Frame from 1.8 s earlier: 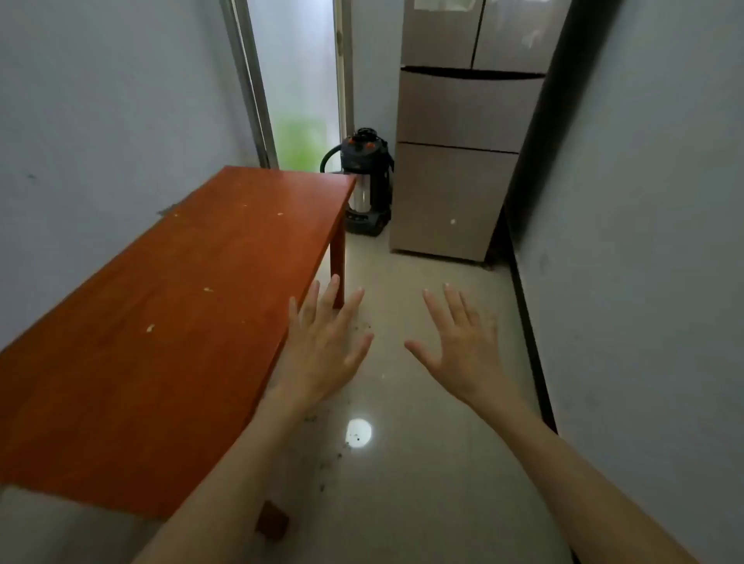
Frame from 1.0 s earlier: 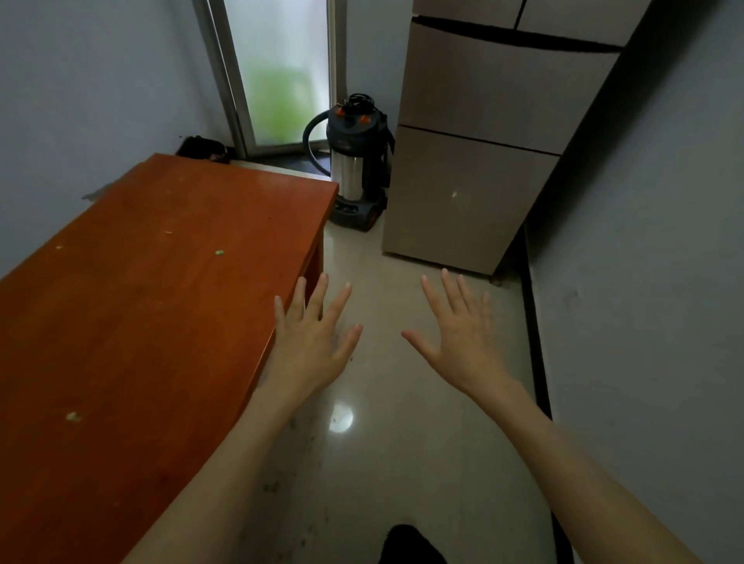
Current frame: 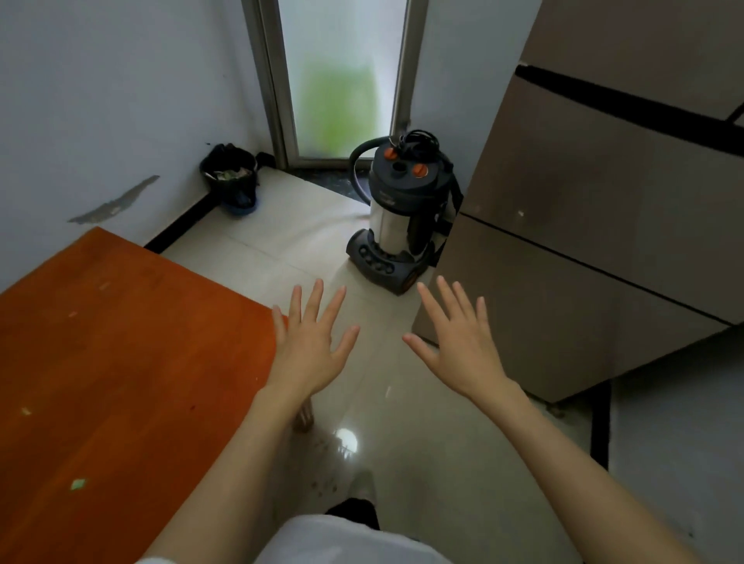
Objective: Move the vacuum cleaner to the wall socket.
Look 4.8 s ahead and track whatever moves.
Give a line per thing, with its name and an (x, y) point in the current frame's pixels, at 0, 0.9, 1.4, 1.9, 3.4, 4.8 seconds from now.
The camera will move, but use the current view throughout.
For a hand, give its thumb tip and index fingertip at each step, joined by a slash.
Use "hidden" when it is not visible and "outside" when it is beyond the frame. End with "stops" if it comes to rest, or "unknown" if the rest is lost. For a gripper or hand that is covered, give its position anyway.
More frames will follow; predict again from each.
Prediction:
grey canister vacuum cleaner: (403, 209) (403, 209) (403, 209) (413, 212) (359, 268) (322, 304)
black power cord with plug: (418, 145) (418, 145) (418, 145) (418, 145) (361, 192) (320, 221)
black ribbed vacuum hose: (357, 157) (357, 157) (357, 157) (357, 157) (409, 219) (370, 245)
dark cable tie strap: hidden hidden hidden hidden (340, 194) (299, 225)
left hand: (355, 321)/(340, 279) (359, 143)/(344, 125) (363, 127)/(359, 120) (395, 148)/(391, 137) (342, 179)/(354, 182) (314, 196)/(322, 202)
right hand: (405, 329)/(423, 275) (382, 130)/(388, 102) (390, 124)/(402, 112) (412, 149)/(432, 146) (344, 194)/(357, 219) (304, 240)/(304, 267)

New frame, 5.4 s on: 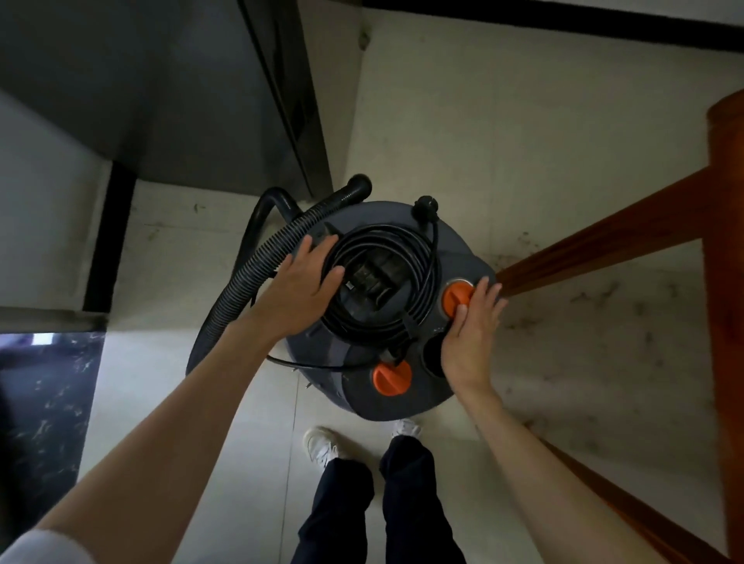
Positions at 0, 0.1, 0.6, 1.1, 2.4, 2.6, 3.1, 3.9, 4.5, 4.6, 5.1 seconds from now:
grey canister vacuum cleaner: (389, 308) (397, 299) (443, 248) (488, 228) (488, 102) (485, 57) outside outside outside outside outside
black power cord with plug: (379, 283) (380, 276) (435, 232) (474, 220) (475, 91) (475, 43) outside outside outside outside outside
black ribbed vacuum hose: (263, 263) (269, 256) (326, 261) (403, 327) (495, 214) (485, 164) (495, 58) outside outside outside outside
dark cable tie strap: (409, 324) (416, 315) (486, 239) (532, 211) hidden hidden hidden hidden hidden hidden outside
left hand: (338, 263)/(331, 231) (341, 260)/(334, 228) (411, 250)/(374, 222) (460, 257)/(409, 209) (467, 143)/(437, 130) (466, 93)/(436, 82) outside outside outside outside outside
right hand: (459, 306)/(486, 279) (465, 291)/(488, 261) (508, 196)/(509, 170) (512, 241)/(557, 232) (514, 80)/(560, 42) (514, 32)/outside outside outside outside outside outside

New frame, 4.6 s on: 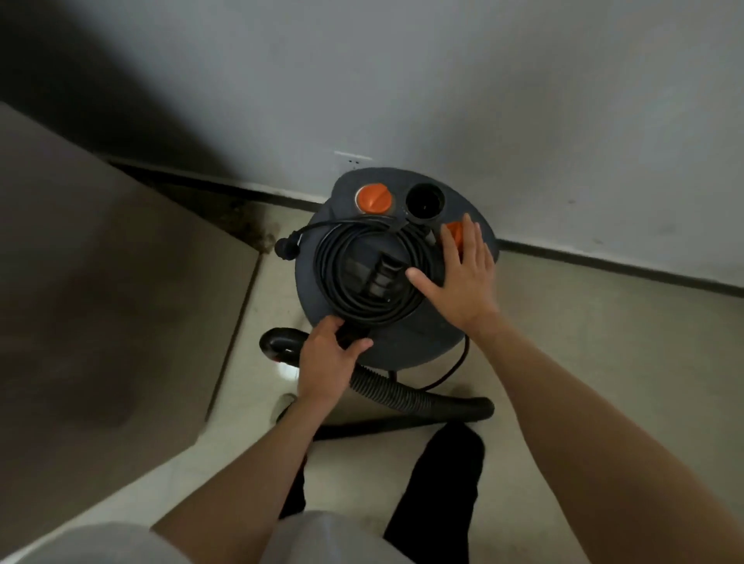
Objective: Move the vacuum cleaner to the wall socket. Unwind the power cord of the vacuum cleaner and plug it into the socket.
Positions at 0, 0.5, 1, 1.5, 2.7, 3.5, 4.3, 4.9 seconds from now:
black power cord with plug: (374, 270) (384, 268) (388, 266) (400, 276) (501, 387) (517, 432) (485, 453) (499, 426)
black ribbed vacuum hose: (393, 395) (451, 372) (459, 385) outside stops
dark cable tie strap: hidden (402, 223) (402, 223) hidden (520, 326) (498, 400) (514, 437) (498, 414)
left hand: (371, 337)/(347, 323) (380, 338)/(357, 324) (381, 337)/(357, 322) (390, 313)/(397, 313) (509, 412)/(514, 394) (477, 424)/(470, 387) (471, 446)/(473, 419) (486, 429)/(412, 398)
right hand: (407, 270)/(445, 224) (424, 267)/(437, 222) (416, 251)/(436, 217) (413, 251)/(408, 239) (526, 372)/(543, 373) (548, 405)/(480, 393) (555, 462)/(527, 435) (542, 396)/(593, 426)

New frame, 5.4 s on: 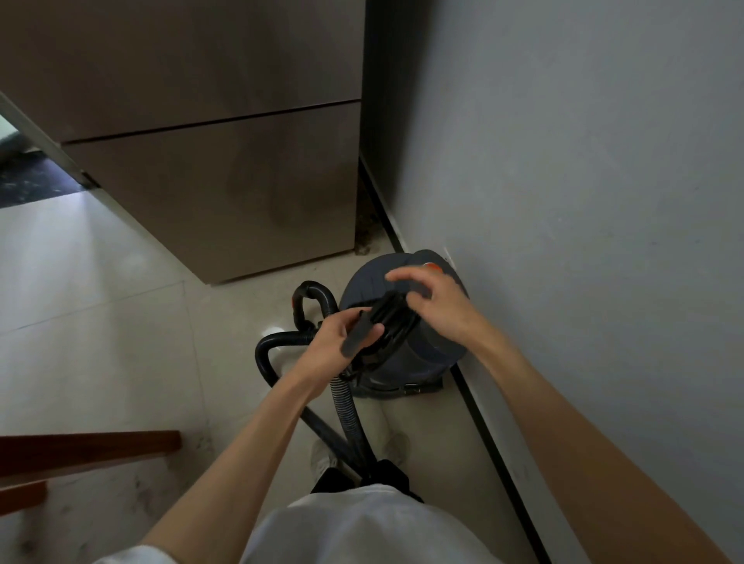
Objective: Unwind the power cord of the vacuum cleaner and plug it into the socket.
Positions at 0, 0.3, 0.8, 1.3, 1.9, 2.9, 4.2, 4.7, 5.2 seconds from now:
black power cord with plug: (387, 329) (383, 338) (390, 339) (408, 341) (440, 305) (387, 313) (503, 485) outside outside
dark cable tie strap: (363, 329) (336, 311) (343, 298) (386, 318) (350, 262) (314, 379) hidden hidden hidden
left hand: (381, 320)/(389, 318) (369, 308)/(380, 317) (363, 291)/(372, 316) (374, 319)/(379, 304) (333, 304)/(347, 297) (364, 313)/(367, 299) (492, 479)/(484, 473) (583, 520)/(579, 523) (545, 481)/(547, 472)
right hand: (405, 294)/(382, 278) (392, 330)/(376, 306) (393, 326)/(390, 322) (409, 317)/(414, 319) (437, 294)/(437, 284) (443, 319)/(427, 312) (537, 369)/(546, 382) (624, 401)/(634, 417) (636, 389)/(621, 404)

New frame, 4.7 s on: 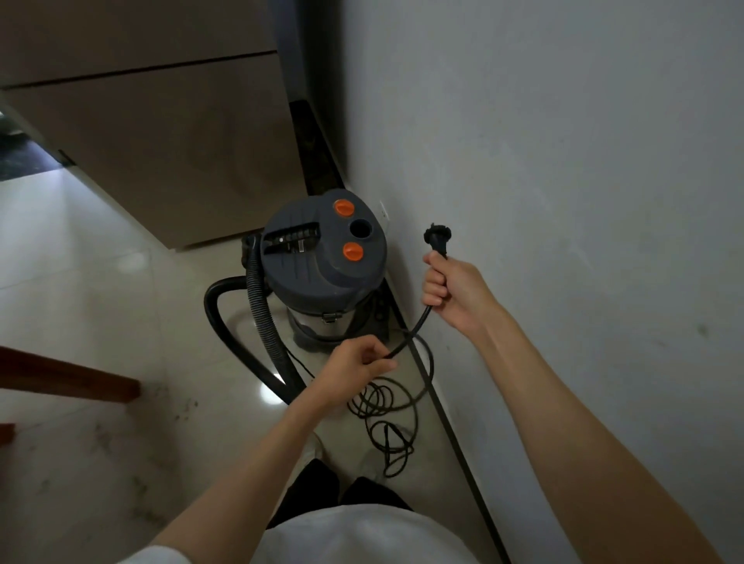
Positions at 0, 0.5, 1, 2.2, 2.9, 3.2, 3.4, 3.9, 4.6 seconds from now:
grey canister vacuum cleaner: (324, 261) (324, 261) (324, 261) (277, 254) (269, 254) (255, 277) stops
black power cord with plug: (389, 401) (391, 394) (376, 356) (359, 345) (342, 334) (342, 334) (346, 336) (355, 336) (374, 247)
black ribbed vacuum hose: (263, 320) (263, 320) (263, 320) (217, 280) (214, 271) (219, 279) stops
left hand: (396, 362)/(390, 363) (368, 333)/(375, 329) (336, 264)/(326, 233) (311, 257)/(293, 213) (311, 233)/(284, 201) (314, 209)/(295, 200) (307, 207)/(291, 198) (326, 210)/(327, 189) (369, 227)/(370, 225)
right hand: (427, 255)/(425, 262) (439, 246)/(424, 258) (395, 238)/(390, 244) (340, 226)/(333, 232) (339, 217)/(329, 219) (362, 220)/(354, 224) (363, 222)/(357, 223) (360, 223)/(356, 225) (374, 227)/(371, 230)

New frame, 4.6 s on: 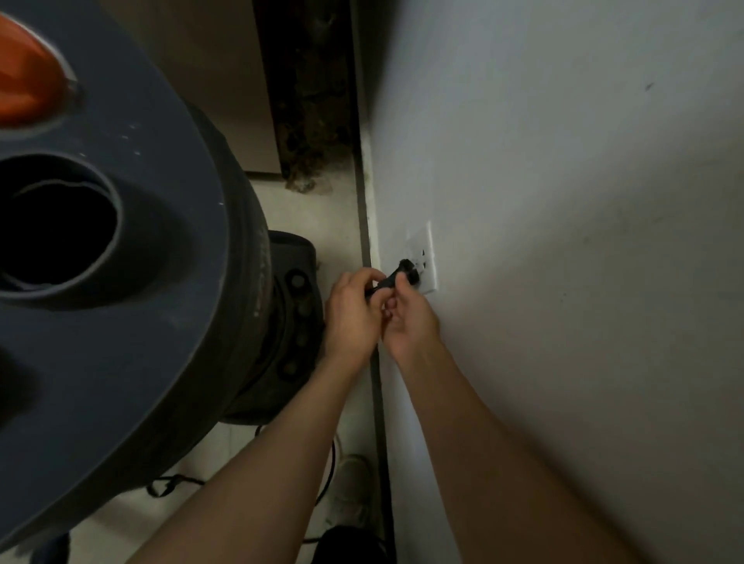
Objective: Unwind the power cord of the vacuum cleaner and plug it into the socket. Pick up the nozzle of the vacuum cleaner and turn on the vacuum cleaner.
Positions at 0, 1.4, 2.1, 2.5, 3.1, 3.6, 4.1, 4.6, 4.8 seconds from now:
black power cord with plug: (378, 286) (391, 270) (404, 268) (262, 549) stops
left hand: (380, 285)/(382, 277) (379, 262)/(384, 253) (387, 260)/(393, 252) (377, 285)/(379, 253) unknown
right hand: (390, 278)/(383, 283) (396, 262)/(392, 265) (403, 260)/(391, 264) (394, 287)/(374, 289) outside unknown

